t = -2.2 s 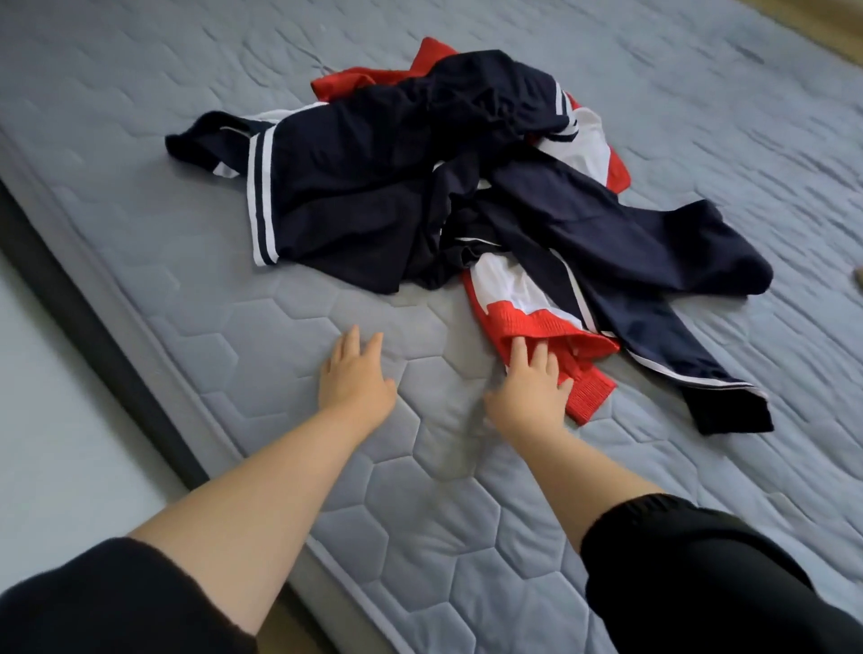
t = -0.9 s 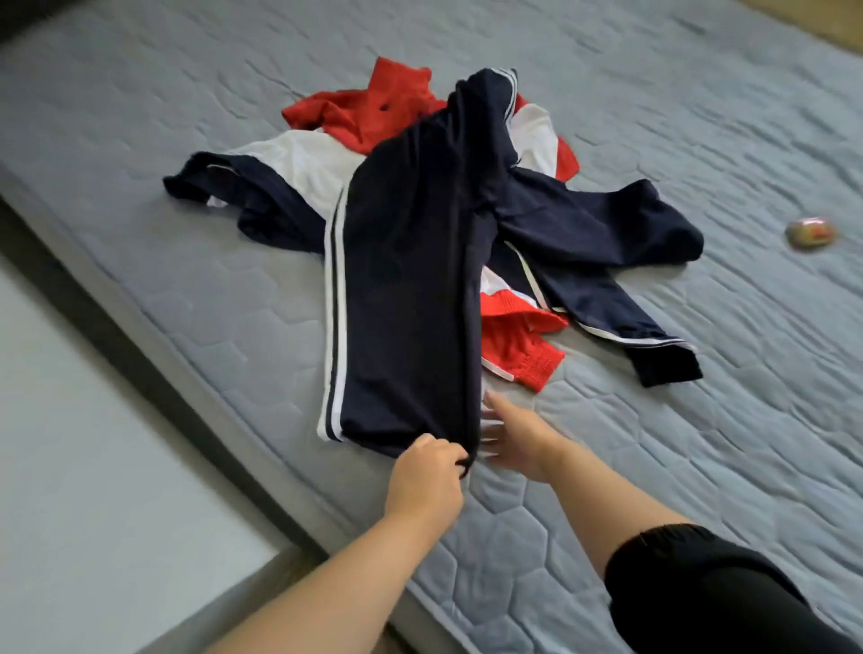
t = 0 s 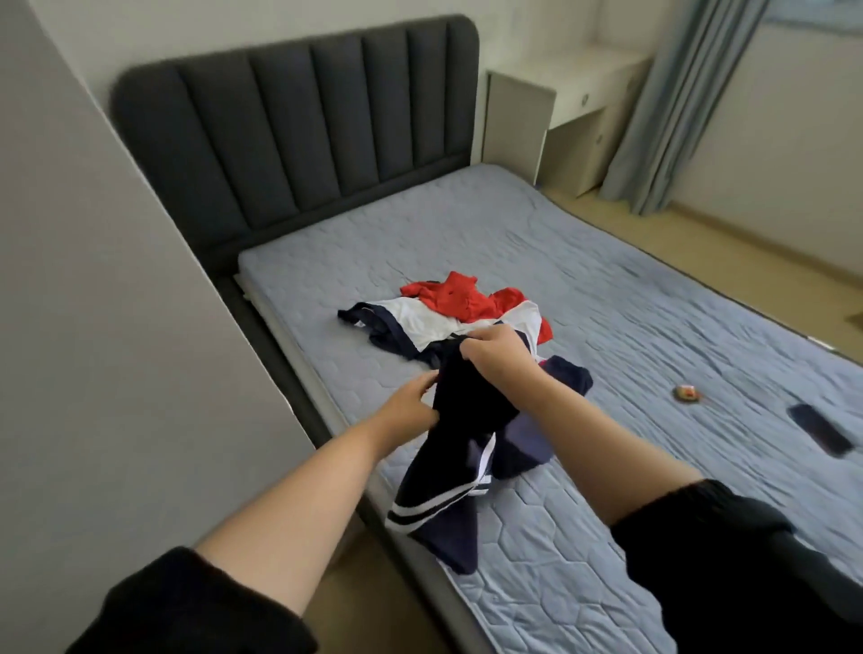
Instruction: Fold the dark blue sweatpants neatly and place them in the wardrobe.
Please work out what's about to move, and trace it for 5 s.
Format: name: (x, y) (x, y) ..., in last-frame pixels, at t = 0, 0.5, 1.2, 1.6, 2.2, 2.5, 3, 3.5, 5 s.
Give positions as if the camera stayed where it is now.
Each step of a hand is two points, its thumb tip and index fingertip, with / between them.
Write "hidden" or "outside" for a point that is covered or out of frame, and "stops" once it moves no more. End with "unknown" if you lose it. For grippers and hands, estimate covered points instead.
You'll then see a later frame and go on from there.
dark blue sweatpants with white stripes: (465, 438) outside hidden hidden outside outside outside outside hidden
left hand: (440, 419)/(454, 379) outside/(252, 591) unknown
right hand: (470, 352)/(475, 358) (196, 348)/(171, 360) unknown

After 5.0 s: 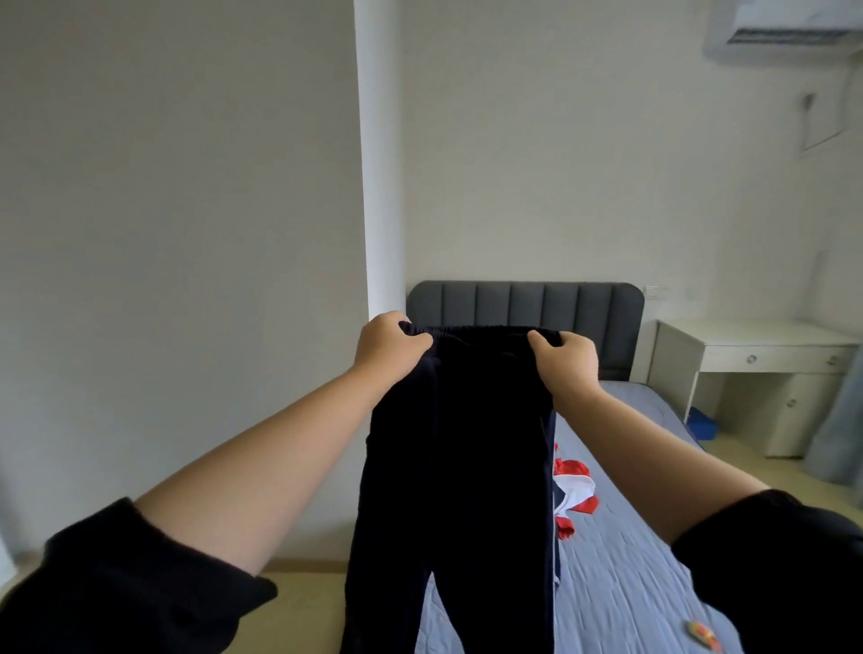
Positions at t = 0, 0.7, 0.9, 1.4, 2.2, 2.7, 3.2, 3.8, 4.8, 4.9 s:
dark blue sweatpants with white stripes: (458, 492) (491, 494) (493, 501) (460, 517) (570, 496) (639, 493) outside outside outside outside
left hand: (421, 338)/(408, 342) (472, 355)/(483, 349) (467, 366)/(478, 354) (479, 366)/(465, 315) (582, 344)/(580, 347) (581, 401)/(583, 403) (418, 650)/(416, 647) outside outside outside
right hand: (533, 332)/(532, 355) (505, 344)/(497, 345) (501, 357)/(486, 353) (490, 387)/(478, 350) (610, 364)/(605, 402) (622, 384)/(633, 413) (468, 620)/(478, 597) outside outside outside

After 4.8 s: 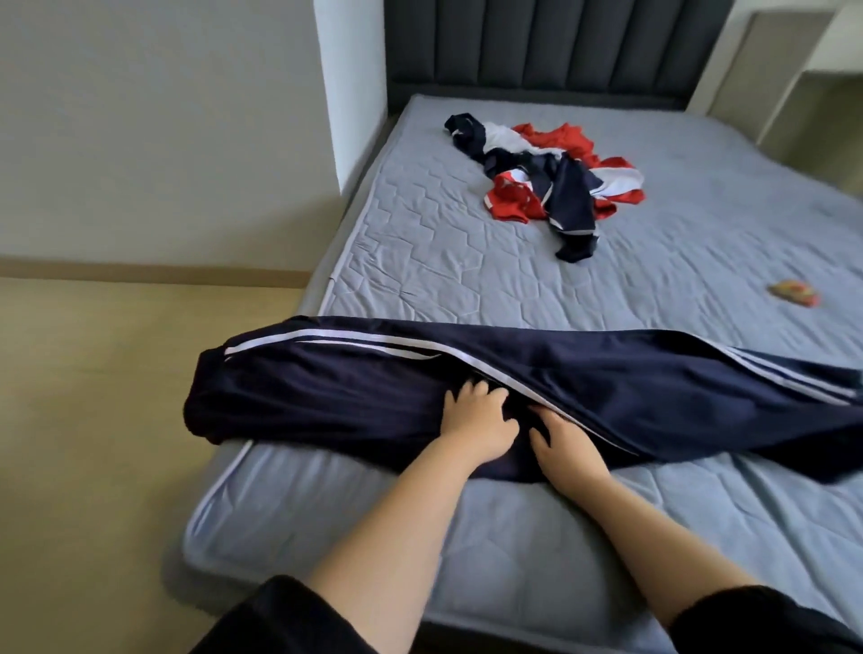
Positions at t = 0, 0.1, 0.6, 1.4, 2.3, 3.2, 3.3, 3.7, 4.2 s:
dark blue sweatpants with white stripes: (533, 391) (533, 392) (554, 389) (527, 392) (515, 390) (483, 394) (479, 392) (487, 395) (486, 390)
left hand: (509, 418)/(502, 390) (522, 420)/(517, 387) (561, 444)/(548, 386) (361, 426)/(413, 393) (374, 437)/(397, 390) (584, 445)/(573, 393) (580, 448)/(580, 379) (574, 443)/(581, 376) (570, 442)/(576, 384)
right hand: (530, 431)/(526, 405) (551, 421)/(538, 395) (582, 391)/(606, 346) (461, 439)/(445, 404) (463, 428)/(443, 388) (670, 391)/(676, 396) (687, 406)/(696, 397) (677, 360)/(681, 369) (725, 346)/(734, 305)

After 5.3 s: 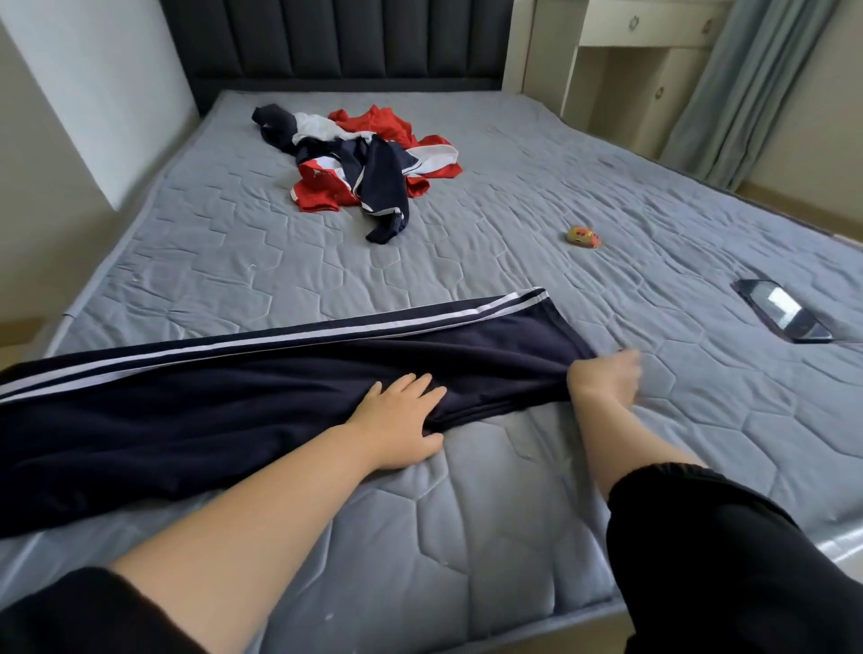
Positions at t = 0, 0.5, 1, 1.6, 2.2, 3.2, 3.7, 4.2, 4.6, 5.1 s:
dark blue sweatpants with white stripes: (290, 405) (340, 396) (316, 369) (334, 376) (343, 371) (351, 376) (351, 385) (392, 373) (365, 389) (365, 389)
left hand: (442, 431)/(445, 382) (349, 326)/(347, 304) (395, 337)/(393, 305) (499, 403)/(484, 395) (481, 385)/(489, 386) (489, 382)/(486, 393) (492, 389)/(496, 346) (535, 354)/(530, 332) (478, 354)/(465, 325) (350, 382)/(347, 347)
right hand: (593, 367)/(622, 357) (485, 317)/(476, 297) (458, 318)/(467, 301) (567, 323)/(573, 333) (577, 342)/(595, 352) (581, 355)/(604, 372) (572, 321)/(585, 335) (654, 310)/(654, 300) (551, 323)/(569, 302) (430, 345)/(453, 318)

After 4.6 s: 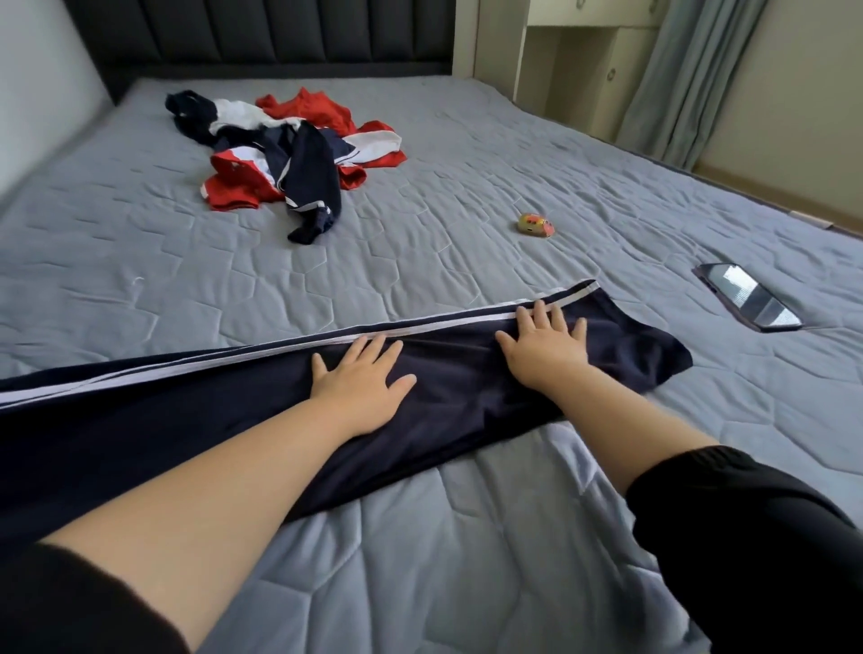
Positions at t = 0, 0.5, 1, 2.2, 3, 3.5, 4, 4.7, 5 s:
dark blue sweatpants with white stripes: (297, 398) (297, 398) (297, 398) (353, 415) (370, 402) (357, 403) (257, 423) (350, 407) (343, 412)
left hand: (412, 372)/(399, 336) (249, 422)/(249, 376) outside (1, 522)/(53, 457) (23, 466)/(16, 405) outside outside outside/(47, 421) (101, 512)/(80, 527)
right hand: (498, 328)/(519, 301) (352, 365)/(383, 329) outside/(10, 428) (192, 372)/(172, 408) (169, 431)/(182, 441) (134, 426)/(177, 371) outside (229, 350)/(213, 392) (202, 444)/(225, 446)

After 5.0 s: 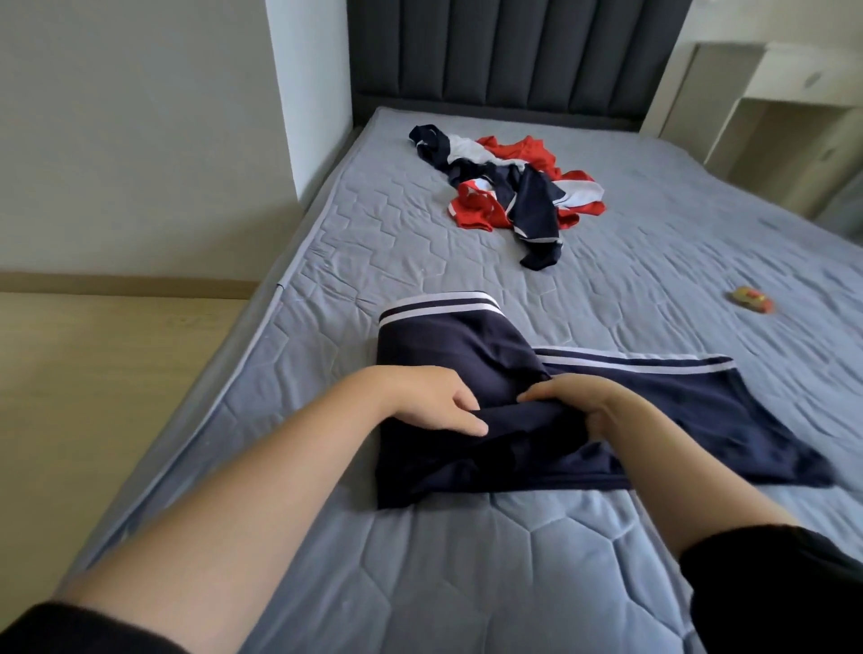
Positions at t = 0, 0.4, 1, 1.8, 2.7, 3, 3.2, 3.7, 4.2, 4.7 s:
dark blue sweatpants with white stripes: (539, 418) (542, 417) (543, 401) (542, 410) (540, 411) (543, 414) (539, 415) (536, 417) (536, 420) (547, 418)
left hand: (489, 430)/(460, 435) (507, 402)/(475, 432) (509, 454)/(512, 433) (519, 407)/(516, 390) (515, 424)/(521, 400) (516, 415)/(526, 399) (510, 417)/(516, 395) (470, 410)/(459, 357) (467, 431)/(470, 375) (440, 384)/(388, 344)
right hand: (511, 407)/(514, 414) (539, 382)/(526, 403) (571, 452)/(565, 431) (581, 452)/(618, 463) (546, 475)/(561, 447) (577, 468)/(582, 464) (559, 480)/(562, 475) (538, 357)/(549, 378) (542, 336)/(549, 350) (503, 385)/(534, 358)

